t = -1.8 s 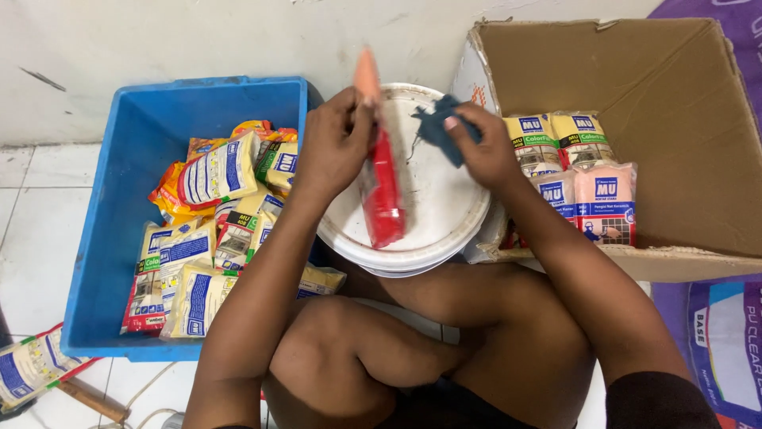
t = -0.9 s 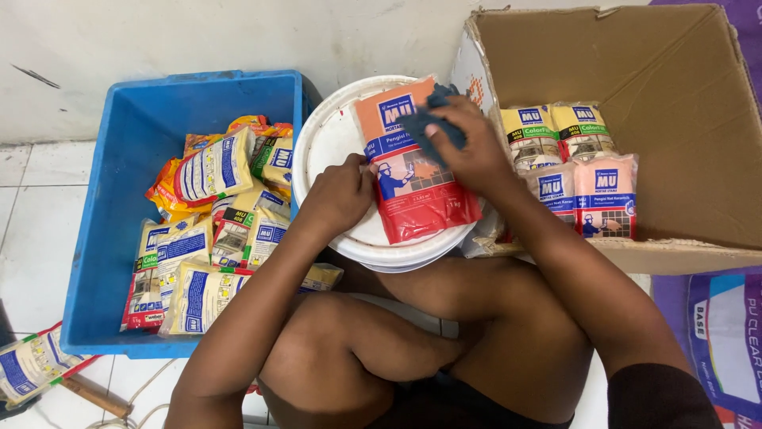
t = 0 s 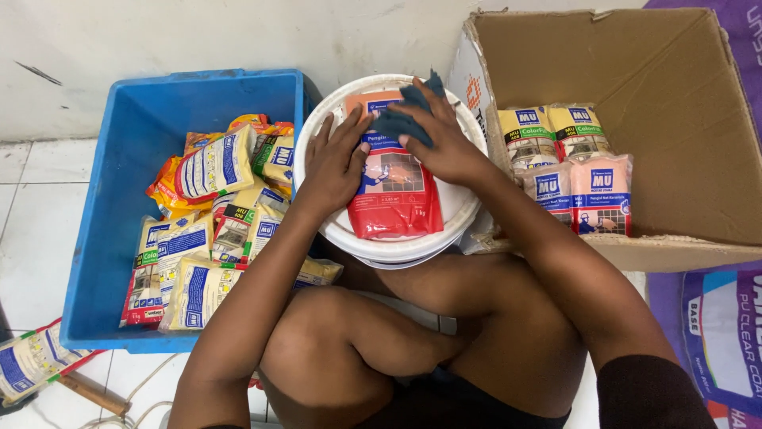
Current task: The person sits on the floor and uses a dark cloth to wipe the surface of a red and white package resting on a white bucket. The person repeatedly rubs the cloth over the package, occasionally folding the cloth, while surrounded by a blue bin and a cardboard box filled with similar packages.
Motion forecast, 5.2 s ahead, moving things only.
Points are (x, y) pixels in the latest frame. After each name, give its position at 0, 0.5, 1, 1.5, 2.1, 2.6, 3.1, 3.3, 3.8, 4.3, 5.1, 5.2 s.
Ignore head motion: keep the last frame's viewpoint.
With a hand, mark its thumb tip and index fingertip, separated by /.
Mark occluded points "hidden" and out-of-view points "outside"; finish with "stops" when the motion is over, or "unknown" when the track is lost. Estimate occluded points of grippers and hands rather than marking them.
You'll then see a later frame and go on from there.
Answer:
dark blue cloth: (407, 116) (377, 207) (373, 222) (394, 186) (393, 194) (391, 177) (392, 159) (381, 201) (391, 166) (391, 143) (404, 113) (378, 161)
left hand: (365, 144)/(372, 114) (342, 133)/(352, 116) (343, 133)/(353, 120) (349, 137)/(356, 125) (350, 137)/(355, 123) (350, 137)/(356, 124) (350, 133)/(356, 121) (350, 134)/(356, 122) (351, 136)/(357, 122) (350, 136)/(357, 122) (349, 129)/(347, 110) (346, 128)/(344, 112)
right hand: (401, 137)/(391, 106) (384, 240)/(354, 232) (383, 260)/(352, 224) (385, 213)/(380, 169) (379, 225)/(385, 170) (373, 208)/(379, 148) (367, 179)/(371, 131) (357, 246)/(351, 194) (366, 193)/(365, 147) (362, 172)/(361, 130) (377, 136)/(378, 105) (355, 199)/(351, 165)

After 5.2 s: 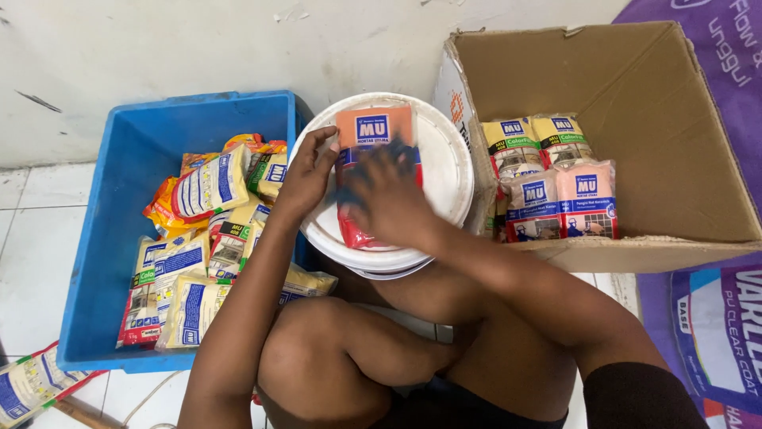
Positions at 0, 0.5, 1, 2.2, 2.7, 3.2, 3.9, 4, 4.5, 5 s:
dark blue cloth: (371, 173) (366, 126) (370, 170) (372, 213) (352, 201) (359, 214) (380, 181) (377, 165) (381, 181) (365, 224)
left hand: (339, 142)/(337, 127) (329, 138)/(320, 119) (331, 137)/(309, 115) (335, 139)/(320, 117) (332, 137)/(318, 117) (330, 135)/(317, 116) (329, 139)/(319, 117) (329, 140)/(319, 117) (332, 142)/(333, 127) (333, 144)/(335, 128)
right hand: (349, 211)/(345, 178) (340, 161)/(341, 134) (349, 208)/(343, 188) (360, 210)/(353, 208) (331, 230)/(331, 224) (339, 235)/(331, 232) (366, 186)/(354, 181) (366, 166)/(354, 161) (368, 187)/(367, 159) (358, 226)/(349, 212)

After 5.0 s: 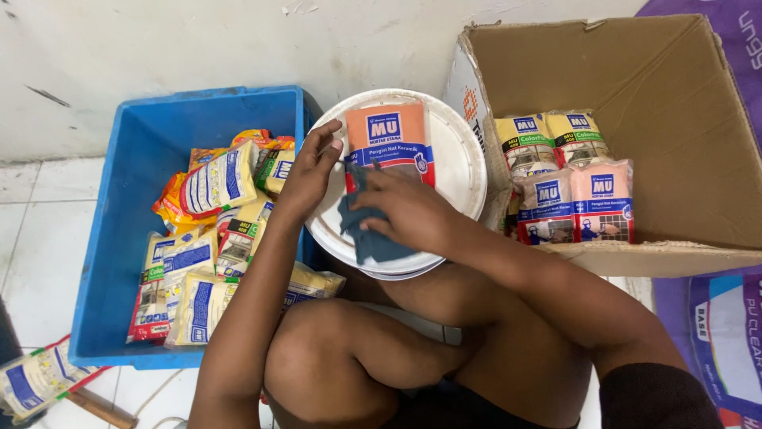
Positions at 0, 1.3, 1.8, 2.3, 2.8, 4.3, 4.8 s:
dark blue cloth: (370, 223) (421, 143) (413, 140) (423, 140) (424, 142) (394, 123) (388, 144)
left hand: (339, 142)/(341, 125) (394, 187)/(365, 126) (393, 188)/(364, 127) (382, 182)/(360, 121) (387, 183)/(364, 127) (359, 152)/(356, 128) (358, 149)/(352, 129)
right hand: (363, 224)/(354, 210) (412, 172)/(398, 144) (412, 177)/(391, 154) (421, 174)/(404, 147) (417, 182)/(404, 142) (383, 167)/(373, 125) (379, 192)/(366, 147)

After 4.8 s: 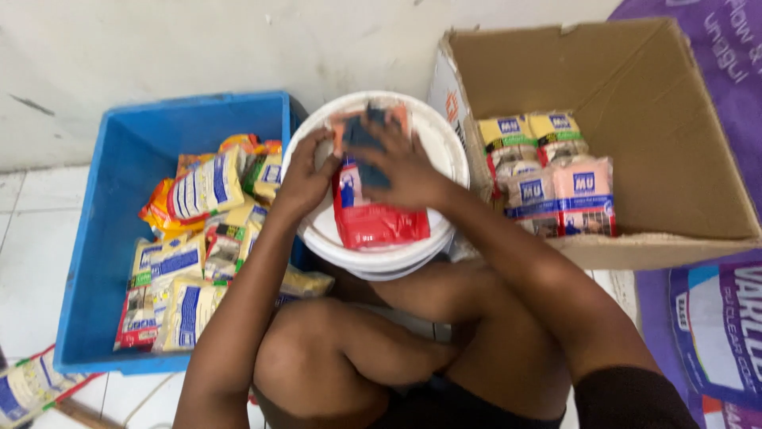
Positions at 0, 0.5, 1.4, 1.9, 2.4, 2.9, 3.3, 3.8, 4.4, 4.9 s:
dark blue cloth: (368, 147) (383, 152) (381, 149) (377, 160) (369, 162) (372, 153) (391, 133) (392, 132) (380, 144) (384, 138)
left hand: (339, 152)/(333, 133) (339, 151)/(331, 132) (356, 170)/(354, 160) (357, 170)/(351, 153) (344, 161)/(349, 145) (349, 163)/(347, 160) (351, 166)/(349, 160) (337, 163)/(349, 149) (330, 165)/(347, 145) (335, 159)/(347, 146)
right hand: (361, 194)/(347, 150) (373, 200)/(361, 153) (362, 203)/(355, 153) (359, 213)/(354, 170) (364, 211)/(345, 185) (369, 194)/(351, 146) (386, 172)/(372, 124) (380, 168)/(377, 116) (369, 186)/(356, 149) (374, 167)/(369, 123)

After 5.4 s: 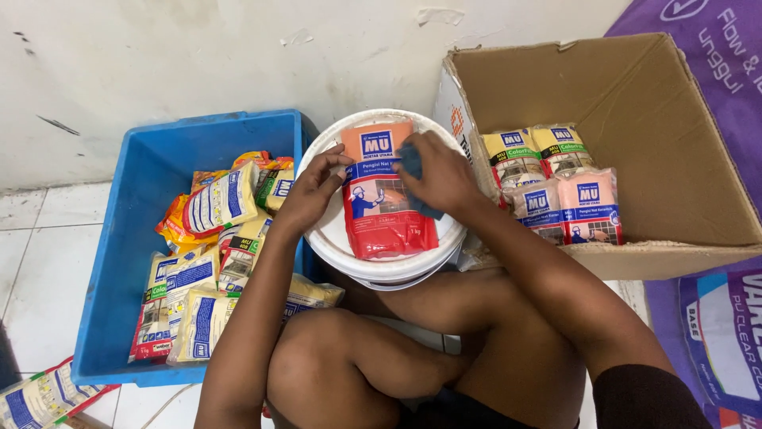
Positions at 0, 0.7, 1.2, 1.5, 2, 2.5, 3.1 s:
dark blue cloth: (414, 174) (396, 173) (389, 162) (361, 206) (357, 218) (361, 215) (362, 206)
right hand: (398, 170)/(403, 145) (384, 194)/(390, 163) (385, 182)/(386, 154) (356, 222)/(350, 197) (346, 230)/(349, 208) (357, 232)/(357, 201) (370, 223)/(356, 191)

